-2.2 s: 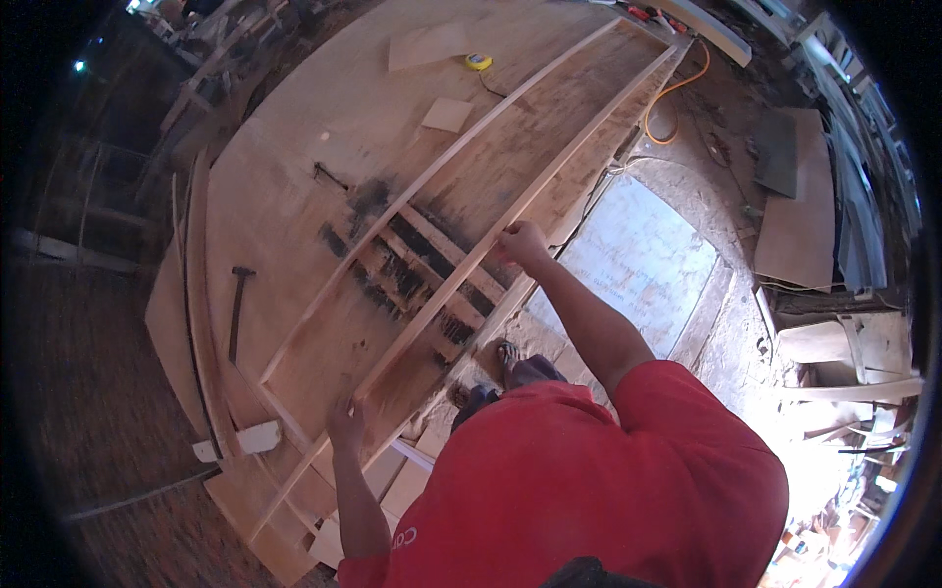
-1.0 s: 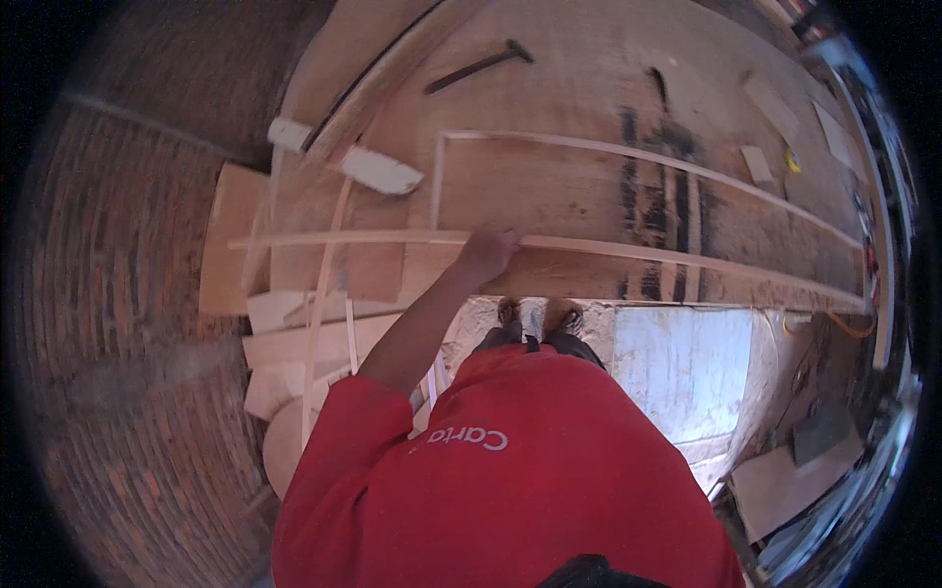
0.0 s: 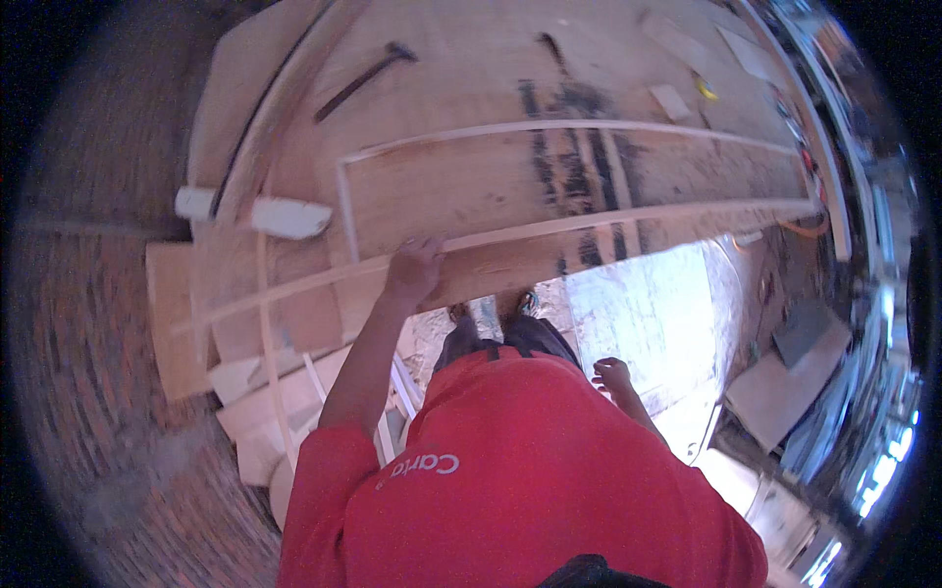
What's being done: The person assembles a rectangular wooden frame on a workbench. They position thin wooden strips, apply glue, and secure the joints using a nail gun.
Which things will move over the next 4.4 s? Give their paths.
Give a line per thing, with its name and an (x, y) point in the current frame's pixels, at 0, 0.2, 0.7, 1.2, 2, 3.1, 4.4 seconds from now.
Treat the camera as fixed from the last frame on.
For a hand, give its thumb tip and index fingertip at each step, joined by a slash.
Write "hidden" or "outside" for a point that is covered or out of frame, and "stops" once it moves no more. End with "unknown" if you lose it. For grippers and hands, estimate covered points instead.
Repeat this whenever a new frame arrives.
long thin wooden strip: (523, 231) (554, 228) (590, 182) (590, 182) (678, 187) (710, 133) (710, 133)
white plastic glue bag: hidden hidden (817, 185) (817, 185) (817, 185) (815, 185) (825, 207)
left hand: (442, 256)/(439, 241) (454, 263)/(448, 230) (612, 292)/(616, 269) (739, 285)/(743, 270) (773, 205)/(772, 192) (782, 217)/(779, 209) (796, 221)/(784, 218)
right hand: (592, 365)/(594, 363) (584, 379)/(585, 378) (609, 403)/(608, 405) (657, 429)/(654, 430) (728, 358)/(724, 359) (809, 179)/(804, 177) (805, 206)/(801, 197)

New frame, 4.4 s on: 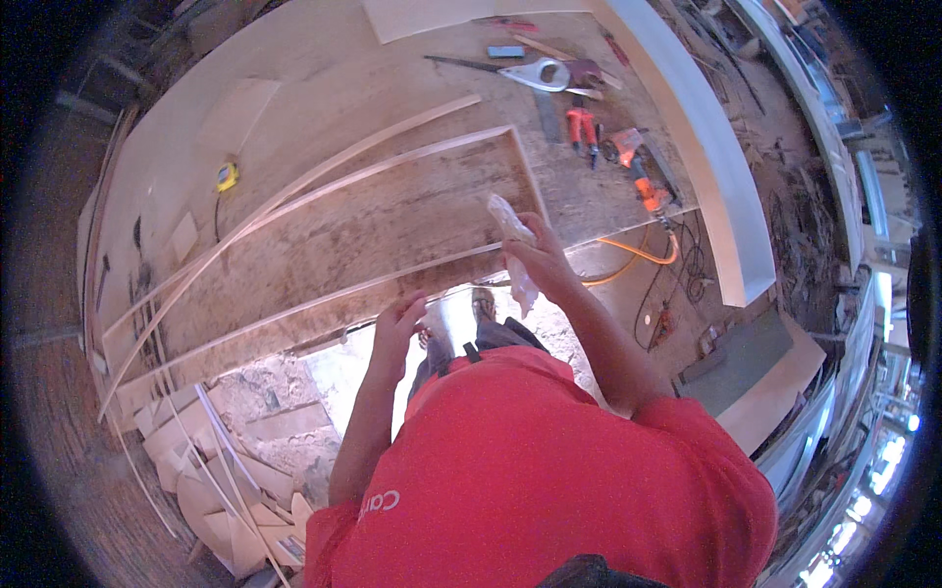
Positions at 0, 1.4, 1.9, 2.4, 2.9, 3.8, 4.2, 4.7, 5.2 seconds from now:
white plastic glue bag: (515, 247) (451, 304) (450, 298) (438, 299) (424, 309) (423, 299) (417, 311) (423, 320) (400, 325)
orange nail gun: (640, 171) (640, 171) (640, 171) (640, 171) (640, 171) (659, 157) (663, 168) stops
small wooden stick: (584, 93) (584, 93) (584, 93) (595, 101) (604, 109) (612, 125) (615, 133) (607, 131) (579, 205)
blue pen: (593, 156) hidden (592, 162) (554, 143) stops
left hand: (428, 300)/(428, 291) (438, 290)/(438, 282) (440, 283)/(438, 278) (429, 288)/(430, 286) (413, 302)/(413, 296) (411, 289)/(410, 282) (402, 301)/(401, 293) (407, 310)/(407, 301) (381, 315)/(383, 306)
right hand: (502, 246)/(506, 223) (572, 157)/(572, 140) (591, 137)/(596, 127) (587, 124)/(595, 114) (620, 115)/(612, 107) (645, 171)/(662, 174) (618, 155)/(615, 142) (611, 147)/(609, 137) (585, 219)/(578, 215)

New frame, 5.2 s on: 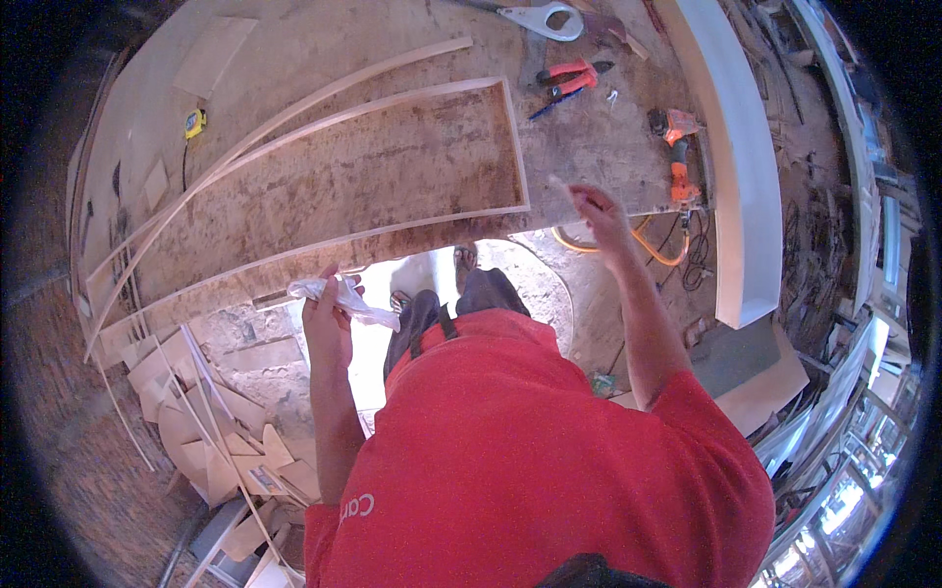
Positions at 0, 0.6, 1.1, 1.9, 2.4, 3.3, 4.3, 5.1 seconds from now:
white plastic glue bag: (343, 297) (331, 308) (326, 313) (309, 326) (309, 329) (336, 332) (300, 313) (308, 302)
small wooden stick: (562, 188) (526, 229) (528, 234) (439, 267) (528, 181) (620, 100) (496, 242) (500, 239)
left hand: (330, 280)/(336, 268) (321, 289)/(330, 276) (317, 295)/(326, 282) (311, 307)/(312, 297) (312, 318)/(311, 304) (343, 322)/(342, 313) (307, 310)/(309, 299) (315, 299)/(317, 292)
right hand: (576, 196)/(570, 189) (553, 218)/(552, 208) (558, 209)/(557, 202) (509, 224)/(511, 214) (622, 171)/(627, 165) (620, 121)/(620, 112) (541, 222)/(546, 217) (550, 219)/(552, 212)

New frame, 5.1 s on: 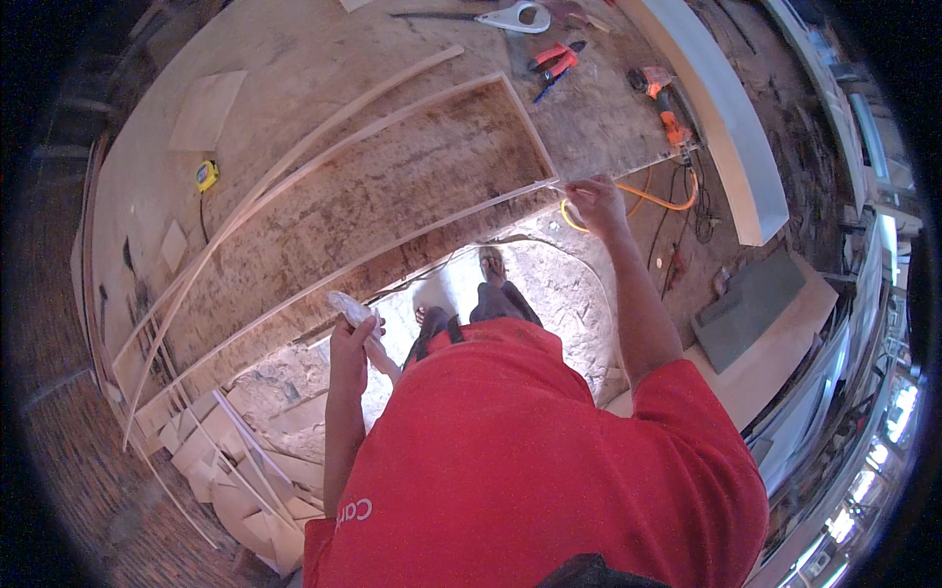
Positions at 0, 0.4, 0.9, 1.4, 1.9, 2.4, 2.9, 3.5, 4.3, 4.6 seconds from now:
small wooden stick: (556, 187) (548, 170) (537, 174) (510, 197) (513, 191) (505, 182) (531, 192) (531, 189) (555, 184) (486, 207)
right hand: (571, 190)/(570, 184) (559, 164)/(559, 163) (546, 175)/(543, 175) (522, 203)/(522, 193) (525, 194)/(524, 189) (510, 175)/(511, 172) (542, 198)/(541, 193) (541, 197)/(540, 190) (558, 193)/(562, 188) (495, 218)/(493, 208)

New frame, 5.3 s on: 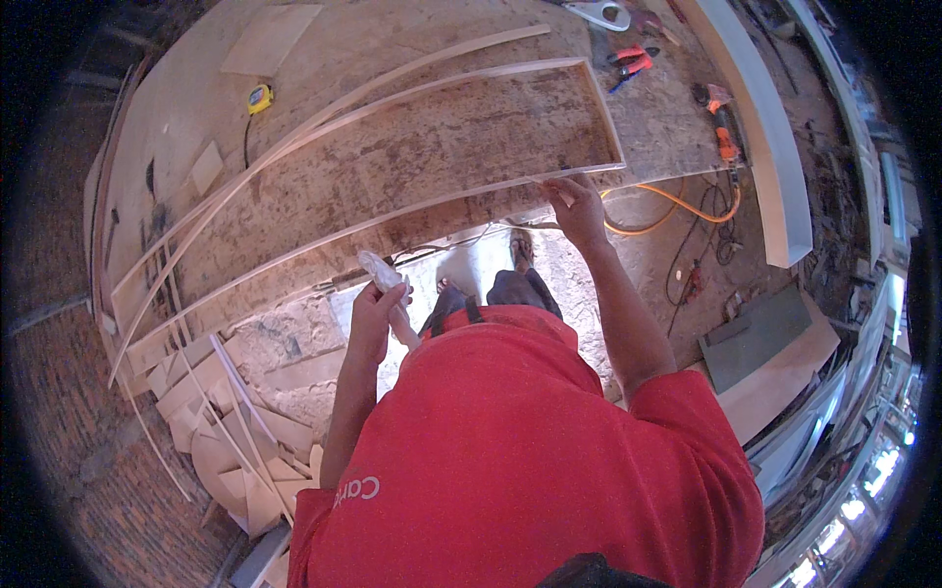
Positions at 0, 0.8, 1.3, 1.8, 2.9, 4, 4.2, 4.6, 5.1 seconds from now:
white plastic glue bag: (389, 285) (384, 279) (373, 286) (366, 301) (369, 300) (373, 280) (379, 254) (390, 218) (371, 214)
small wooden stick: (539, 181) (564, 182) (627, 168) (493, 189) (489, 192) (578, 172) (596, 169) hidden hidden
left hand: (400, 286)/(401, 279) (396, 279)/(396, 272) (383, 284)/(381, 275) (375, 301)/(375, 293) (379, 302)/(381, 295) (382, 289)/(387, 280) (395, 270)/(393, 260) (396, 228)/(401, 219) (367, 222)/(378, 205)
right hand: (546, 191)/(548, 184) (571, 191)/(573, 184) (627, 172)/(632, 170) (505, 200)/(507, 192) (500, 200)/(502, 191) (536, 193)/(541, 184) (595, 181)/(599, 176) (643, 234)/(648, 234) (501, 259)/(522, 233)

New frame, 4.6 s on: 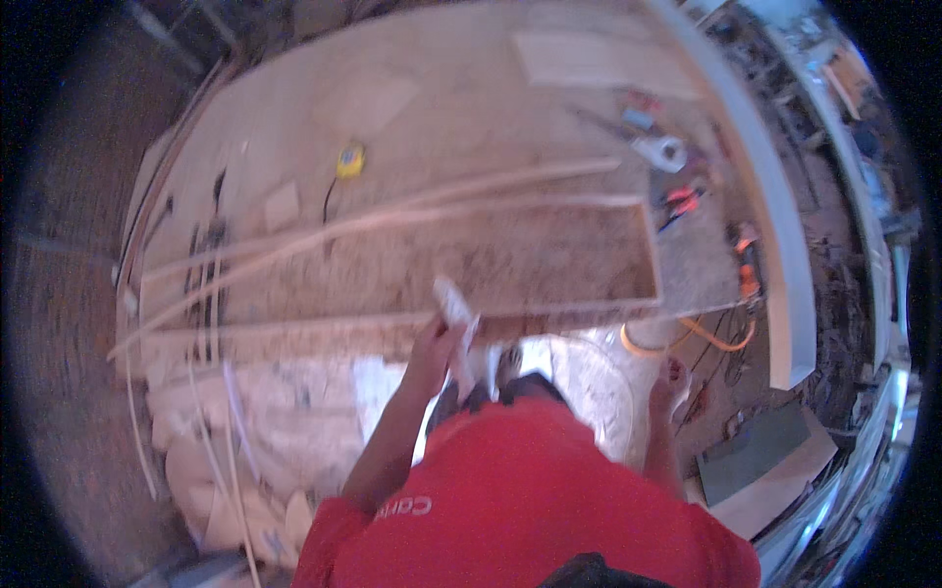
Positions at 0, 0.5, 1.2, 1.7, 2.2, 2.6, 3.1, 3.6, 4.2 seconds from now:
white plastic glue bag: (458, 315) (446, 308) (388, 314) (416, 316) (430, 318) (542, 373) (581, 368) (583, 349) (564, 352)
left hand: (463, 325)/(466, 317) (443, 315)/(454, 302) (389, 346)/(403, 333) (402, 347)/(412, 338) (411, 376)/(414, 348) (331, 358)/(323, 339) (328, 332)/(320, 319) (334, 369)/(330, 362) (315, 382)/(312, 378)
right hand: (665, 361)/(668, 361) (544, 370)/(567, 350) (405, 362)/(399, 357) (416, 354)/(434, 328) (432, 331)/(429, 328) (554, 361)/(552, 350) (594, 339)/(596, 335) (580, 322)/(581, 316) (574, 319)/(572, 317)

